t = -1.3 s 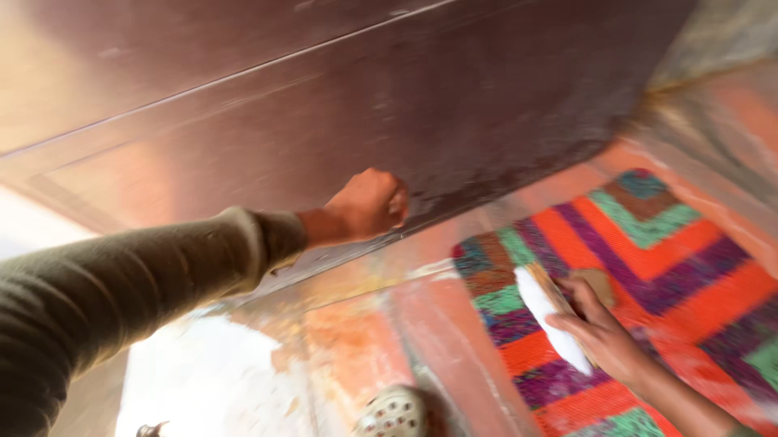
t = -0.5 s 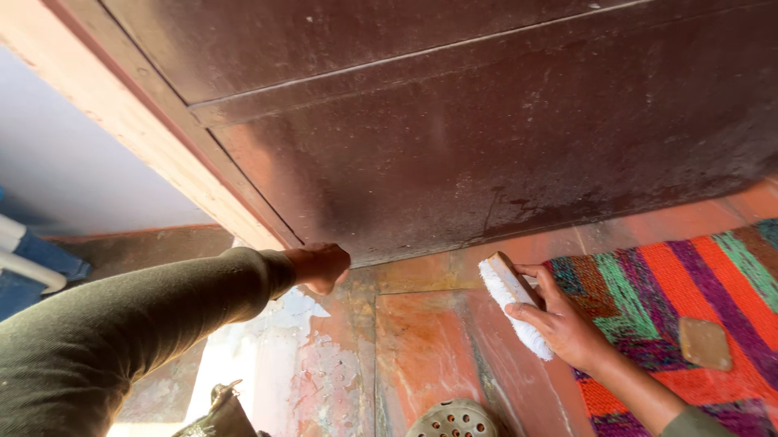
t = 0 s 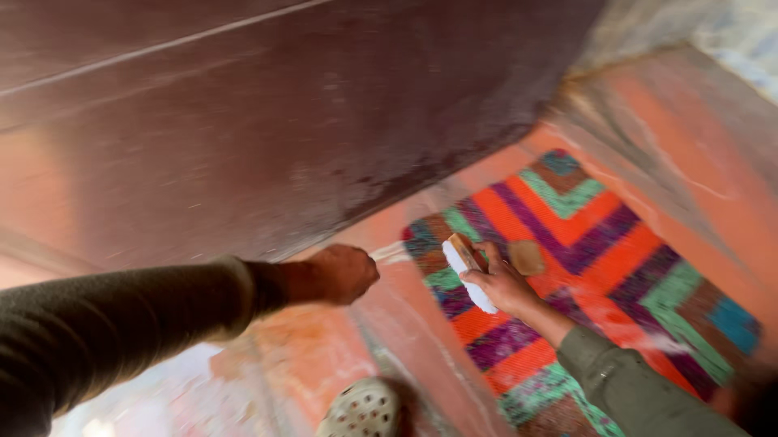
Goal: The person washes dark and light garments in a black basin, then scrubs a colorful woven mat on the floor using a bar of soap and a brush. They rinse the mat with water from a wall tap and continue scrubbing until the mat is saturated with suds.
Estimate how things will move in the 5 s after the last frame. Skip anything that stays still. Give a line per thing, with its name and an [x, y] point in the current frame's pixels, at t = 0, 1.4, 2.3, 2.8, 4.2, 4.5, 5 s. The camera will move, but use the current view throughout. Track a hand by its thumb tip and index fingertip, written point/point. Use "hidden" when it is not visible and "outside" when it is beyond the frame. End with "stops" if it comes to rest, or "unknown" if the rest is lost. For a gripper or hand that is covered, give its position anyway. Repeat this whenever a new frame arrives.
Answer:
wooden scrub brush with white bristles: [469, 272] [524, 374] [650, 384] [665, 395] [560, 364] [648, 303] [657, 238]
left hand: [356, 294]/[364, 282] [500, 343]/[499, 301] [529, 363]/[526, 320] [530, 363]/[529, 323] [558, 353]/[561, 310] [593, 306]/[594, 271] [590, 285]/[588, 254]
right hand: [464, 274]/[476, 246] [531, 403]/[545, 365] [629, 394]/[660, 377] [640, 417]/[674, 402] [558, 396]/[579, 352] [633, 319]/[663, 302] [641, 244]/[671, 229]

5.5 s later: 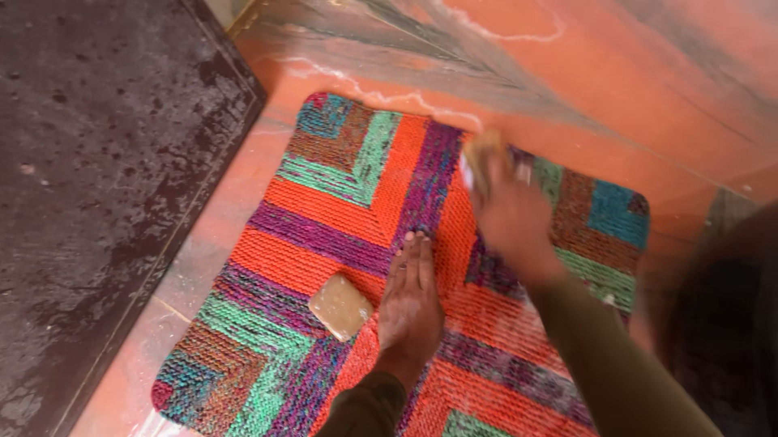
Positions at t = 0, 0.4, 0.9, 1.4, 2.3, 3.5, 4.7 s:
wooden scrub brush with white bristles: [485, 166] [462, 284] [468, 178] [489, 154] [492, 305] [523, 351] outside
colorful woven mat: [411, 297] [411, 297] [411, 297] [411, 297] [411, 297] [421, 289] [392, 342]
left hand: [423, 292]/[421, 236] [426, 282]/[418, 237] [420, 287]/[415, 237] [425, 287]/[420, 235] [457, 290]/[450, 246] outside [419, 424]/[410, 385]
right hand: [473, 188]/[493, 152] [456, 315]/[461, 268] [457, 203]/[468, 168] [475, 173]/[495, 140] [502, 336]/[499, 284] [515, 382]/[532, 329] outside

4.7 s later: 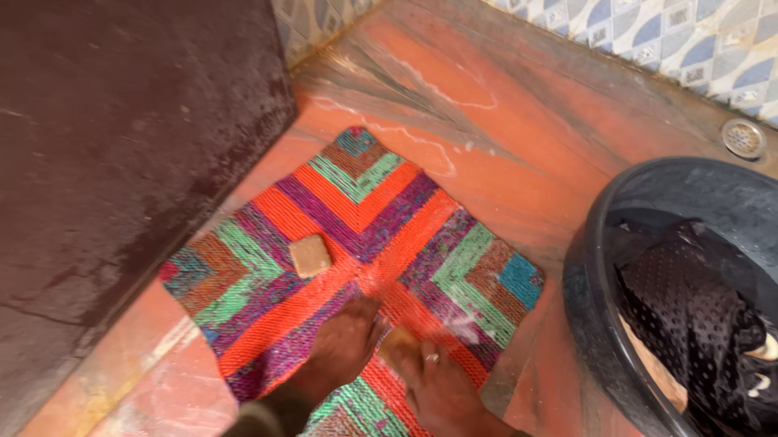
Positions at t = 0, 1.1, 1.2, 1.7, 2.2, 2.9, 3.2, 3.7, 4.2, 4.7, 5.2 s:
wooden scrub brush with white bristles: [404, 356] [458, 283] [422, 327] [426, 295] [448, 257] [408, 278] [467, 216] [454, 200] [445, 187] [449, 183] [432, 191]
left hand: [378, 325]/[373, 305] [404, 324]/[384, 276] [398, 323]/[384, 279] [397, 311]/[387, 271] [392, 306]/[381, 269] [389, 303]/[378, 268] [390, 304]/[378, 268] [391, 302]/[380, 268] [390, 303]/[380, 270] [394, 303]/[380, 278] [395, 307]/[381, 281]
right hand: [410, 388]/[403, 345] [453, 307]/[461, 278] [437, 347]/[436, 310] [438, 310]/[445, 275] [445, 281]/[447, 251] [419, 298]/[409, 267] [458, 234]/[470, 207] [443, 214]/[450, 200] [437, 202]/[443, 177] [441, 202]/[448, 177] [431, 207]/[438, 182]

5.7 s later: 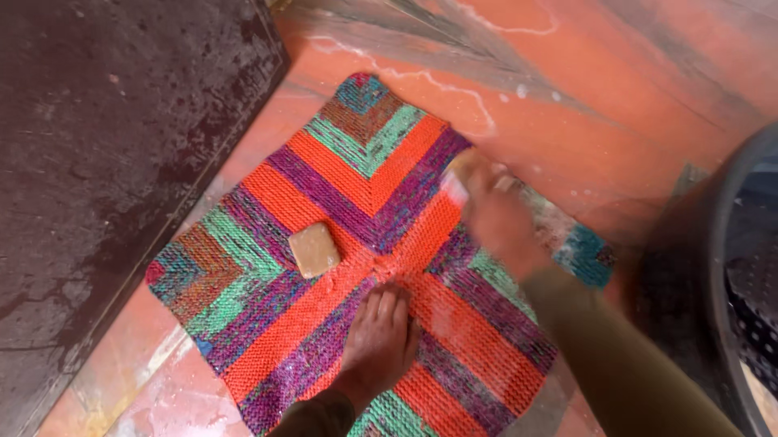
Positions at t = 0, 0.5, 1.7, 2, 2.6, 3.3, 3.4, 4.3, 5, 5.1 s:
wooden scrub brush with white bristles: [468, 180] [480, 252] [569, 307] [487, 384] [572, 395] [572, 395] [558, 379] [548, 270] [549, 269] [538, 270]
tan bar of soap: [314, 250] [314, 250] [314, 250] [314, 250] [314, 250] [314, 250] [314, 250] [420, 291] [371, 211] [331, 230]
left hand: [415, 322]/[404, 292] [413, 319]/[405, 292] [450, 364]/[437, 313] [446, 358]/[437, 311] [455, 363]/[450, 310] [495, 374]/[500, 329] [447, 336]/[465, 304] [454, 328]/[451, 291] [402, 229]/[396, 218] [371, 245]/[357, 223]
right hand: [467, 195]/[483, 159] [485, 276]/[496, 251] [553, 327]/[587, 290] [481, 421]/[496, 369] [708, 296]/[692, 289] [531, 326]/[534, 293] [539, 357]/[561, 300] [533, 289]/[574, 252] [532, 284]/[571, 267] [529, 289]/[562, 268]

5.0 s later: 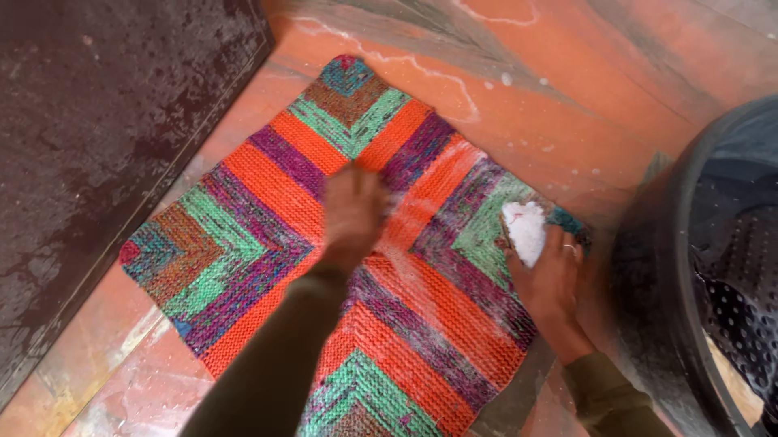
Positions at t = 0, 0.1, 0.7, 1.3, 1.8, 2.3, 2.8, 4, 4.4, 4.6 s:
wooden scrub brush with white bristles: [524, 235] [513, 236] [461, 294] [481, 253] [518, 234] [500, 221] [492, 230] [411, 237] [451, 157] [423, 195]
tan bar of soap: [354, 182] [313, 200] [320, 216] stops
left hand: [384, 198]/[379, 187] [354, 213]/[340, 191] [377, 287]/[367, 241] [369, 294]/[356, 249] [367, 296]/[354, 251] [364, 295]/[353, 254] [361, 293]/[353, 255] [393, 252]/[381, 221] [384, 248]/[373, 218] [385, 250]/[374, 220]
right hand: [508, 252]/[544, 235] [505, 256]/[535, 235] [460, 322]/[475, 272] [460, 290]/[473, 247] [504, 253]/[514, 214] [485, 244]/[502, 207] [478, 248]/[497, 208] [420, 268]/[404, 229] [449, 192]/[455, 161] [434, 220]/[432, 193]

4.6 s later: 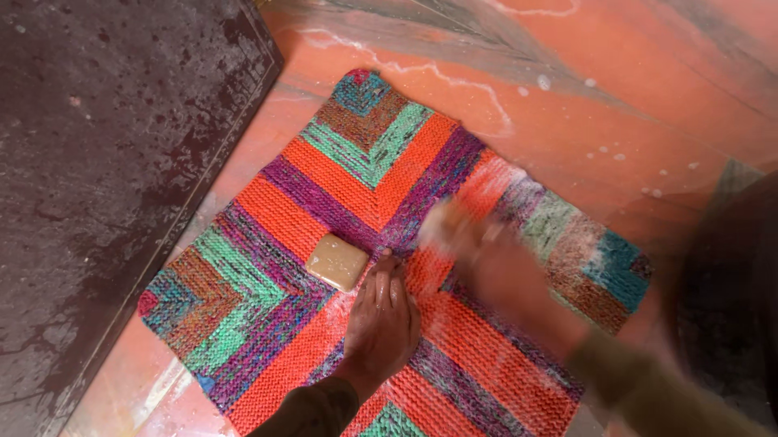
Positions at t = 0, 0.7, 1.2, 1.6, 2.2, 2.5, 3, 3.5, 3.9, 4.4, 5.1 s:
wooden scrub brush with white bristles: [452, 233] [510, 170] [603, 228] [524, 301] [528, 278] [478, 315] [455, 252] [456, 167] [454, 172] [461, 170] [455, 177]
tan bar of soap: [337, 262] [337, 262] [337, 262] [337, 262] [337, 262] [337, 262] [318, 241] [368, 103] [407, 165] [412, 147] hidden
left hand: [412, 300]/[397, 265] [415, 299]/[403, 264] [430, 318]/[438, 276] [429, 312]/[435, 271] [428, 310]/[436, 272] [429, 311]/[437, 274] [361, 255]/[339, 217] [378, 106]/[374, 74] [429, 182]/[428, 161] [429, 173]/[430, 154] [426, 361]/[443, 333]
right hand: [466, 258]/[462, 227] [497, 198]/[514, 164] [582, 246]/[614, 211] [530, 331]/[536, 300] [526, 304]/[534, 264] [478, 350]/[493, 310] [454, 286]/[461, 234] [446, 192]/[464, 155] [447, 195]/[468, 157] [451, 193]/[473, 157] [445, 199]/[466, 163]

